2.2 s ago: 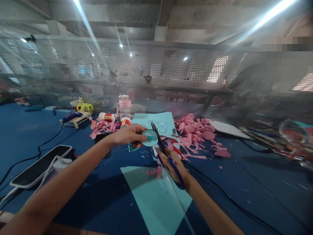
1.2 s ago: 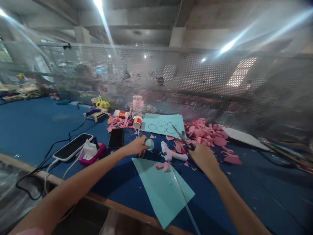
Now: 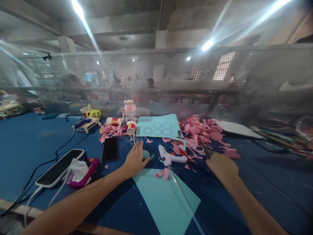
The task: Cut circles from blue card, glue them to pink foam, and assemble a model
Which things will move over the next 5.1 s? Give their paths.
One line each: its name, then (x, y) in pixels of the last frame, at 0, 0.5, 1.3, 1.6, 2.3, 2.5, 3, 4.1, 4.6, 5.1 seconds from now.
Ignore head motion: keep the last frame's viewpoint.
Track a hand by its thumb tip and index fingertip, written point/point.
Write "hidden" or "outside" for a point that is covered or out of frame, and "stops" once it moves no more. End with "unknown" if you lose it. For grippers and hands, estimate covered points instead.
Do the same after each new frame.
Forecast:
light blue card circle: (145, 155) (143, 150) (140, 143) (144, 148) (146, 148) (143, 143) (151, 145) (160, 171) stops
large dark-handled scissors: (208, 154) (208, 157) (213, 168) stops
left hand: (147, 155)/(143, 142) (140, 149)/(142, 148) (140, 146)/(142, 144) (142, 150)/(146, 142) (144, 155)/(146, 140) (143, 153)/(142, 137) (148, 159)/(148, 138) (126, 127)/(124, 122) unknown
right hand: (210, 159)/(210, 159) (211, 161)/(211, 163) (175, 163)/(170, 154) (174, 161)/(169, 151) (177, 159)/(171, 151) (178, 159)/(172, 151) (179, 155)/(175, 146) (162, 170)/(166, 178) (160, 167)/(167, 176) (160, 168)/(167, 177)

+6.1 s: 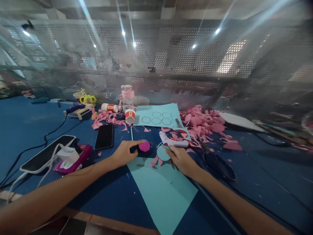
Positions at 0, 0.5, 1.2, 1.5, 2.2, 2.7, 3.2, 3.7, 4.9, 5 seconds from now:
light blue card circle: (163, 153) (148, 140) (144, 144) (147, 149) (148, 148) (148, 148) (148, 148) (148, 149) (135, 138) (133, 138)
left hand: (135, 150)/(145, 142) (139, 144)/(137, 131) (140, 144)/(140, 143) (142, 149)/(143, 135) (146, 148)/(143, 141) (146, 148)/(145, 143) (146, 149)/(145, 143) (146, 149)/(143, 145) (128, 135)/(127, 132) (130, 136)/(128, 128)
right hand: (164, 148)/(170, 158) (147, 141)/(155, 148) (153, 146)/(152, 141) (151, 149)/(153, 142) (148, 143)/(151, 150) (148, 142)/(156, 151) (149, 144)/(160, 153) (149, 143)/(157, 153) (175, 148)/(172, 140) (176, 147)/(172, 140)

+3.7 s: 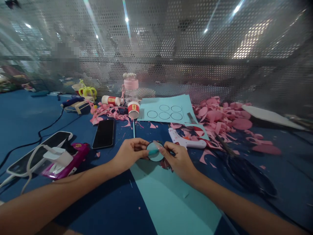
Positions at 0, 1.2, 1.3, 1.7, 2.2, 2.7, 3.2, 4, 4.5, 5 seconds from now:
light blue card circle: (156, 151) (139, 136) stops
white hot glue gun: (181, 140) (179, 141) (179, 142) (186, 128) (179, 131) (175, 136) (174, 136) (177, 136) (177, 135) (172, 139)
left hand: (154, 153)/(150, 146) (131, 133)/(129, 129) (133, 135)/(131, 125) (152, 164)/(154, 145) (152, 168)/(157, 145) unknown
right hand: (158, 146)/(168, 157) (189, 150)/(185, 139) (190, 149)/(185, 140) (185, 136)/(184, 131) (180, 136)/(179, 144) (168, 144)/(174, 148) (168, 145)/(173, 148) (171, 145)/(178, 148) (172, 145)/(182, 150) (166, 148)/(169, 148)

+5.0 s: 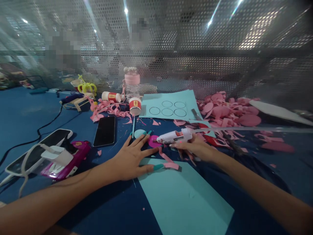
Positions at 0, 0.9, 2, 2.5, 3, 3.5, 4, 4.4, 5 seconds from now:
right hand: (171, 146)/(173, 146) (169, 145)/(174, 146) (173, 144)/(182, 148) (172, 144)/(179, 146) (172, 145)/(179, 147) (175, 144)/(185, 149) (178, 143)/(187, 148) (175, 144)/(184, 148) (172, 145)/(178, 148)

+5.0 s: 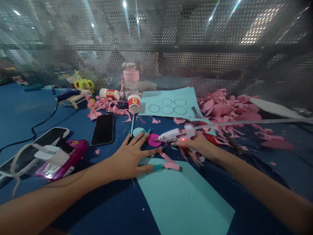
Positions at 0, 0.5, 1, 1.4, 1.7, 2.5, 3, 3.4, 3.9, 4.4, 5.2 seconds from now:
right hand: (173, 144)/(178, 146) (173, 147)/(178, 147) (173, 142)/(178, 145) (171, 144)/(175, 145) (172, 144)/(176, 145) (171, 143)/(175, 144) (168, 143)/(172, 141) (169, 142)/(174, 142) (168, 144)/(176, 145) (169, 143)/(174, 144) (168, 143)/(174, 143)

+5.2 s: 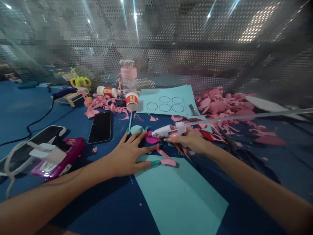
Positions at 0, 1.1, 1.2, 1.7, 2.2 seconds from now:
white hot glue gun: (171, 131) (176, 129) (177, 128) (176, 128) (193, 120)
right hand: (165, 140)/(171, 140) (170, 139)/(172, 138) (172, 138)/(175, 138) (172, 138)/(176, 139) (188, 127)/(189, 125)

